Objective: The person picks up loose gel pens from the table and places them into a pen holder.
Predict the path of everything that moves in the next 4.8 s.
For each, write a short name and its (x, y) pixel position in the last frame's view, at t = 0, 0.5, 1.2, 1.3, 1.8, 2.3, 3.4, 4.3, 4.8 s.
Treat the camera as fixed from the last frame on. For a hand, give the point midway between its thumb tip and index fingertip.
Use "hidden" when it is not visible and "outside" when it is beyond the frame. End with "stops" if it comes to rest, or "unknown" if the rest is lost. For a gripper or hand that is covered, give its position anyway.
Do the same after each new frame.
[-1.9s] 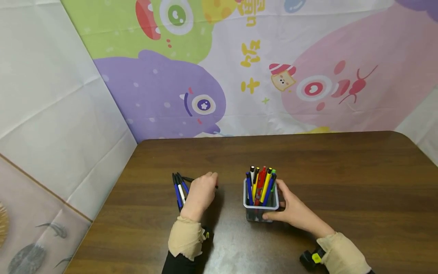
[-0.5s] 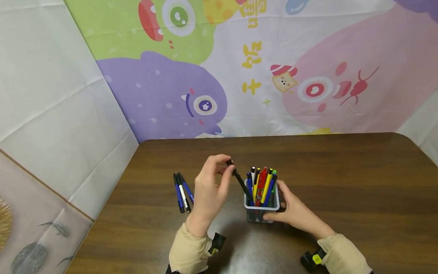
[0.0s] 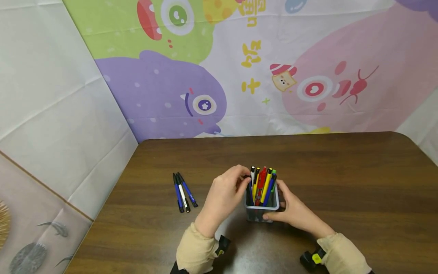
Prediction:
blue gel pen: (188, 190) (188, 190) (188, 190) (188, 190) (184, 184) (184, 183) (194, 169) (207, 166) (219, 178)
left hand: (246, 174) (247, 176) (217, 174) (209, 179) (198, 189) (195, 188) (197, 177) (206, 158) (223, 168)

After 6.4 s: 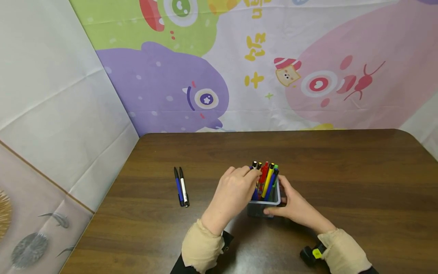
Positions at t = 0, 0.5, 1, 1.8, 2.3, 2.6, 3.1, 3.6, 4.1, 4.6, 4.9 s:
blue gel pen: (257, 193) (256, 193) (266, 185) stops
white gel pen with black grip: (184, 186) (184, 186) (184, 186) (184, 186) (181, 174) (180, 175) (189, 175) (198, 174) (221, 171) (243, 183) (252, 189)
left hand: (255, 175) (255, 174) (233, 162) (185, 181) (184, 185) (186, 185) (186, 181) (193, 164) (207, 160) (236, 173) (247, 180)

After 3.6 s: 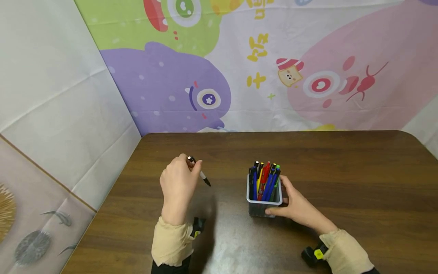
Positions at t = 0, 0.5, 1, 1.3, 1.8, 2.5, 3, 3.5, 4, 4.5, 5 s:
white gel pen with black grip: (201, 173) (224, 170) (246, 182) (255, 189) (260, 192) (252, 193) stops
blue gel pen: (179, 174) (179, 174) (179, 174) (179, 174) (179, 174) (179, 174) (179, 174) (179, 174) (183, 182) (183, 178) (178, 166)
left hand: (195, 163) (210, 160) (239, 173) (249, 180) (254, 181) (247, 174) (213, 161) (188, 184) (183, 192) (179, 185) (167, 166)

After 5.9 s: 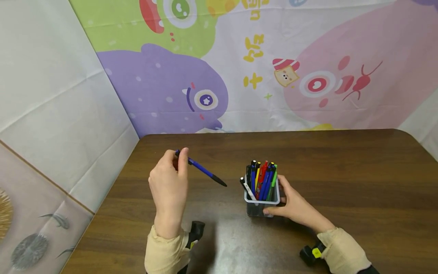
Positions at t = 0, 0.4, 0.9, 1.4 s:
blue gel pen: (201, 168) (226, 172) (246, 185) (249, 191)
left hand: (184, 156) (213, 161) (240, 172) (242, 180)

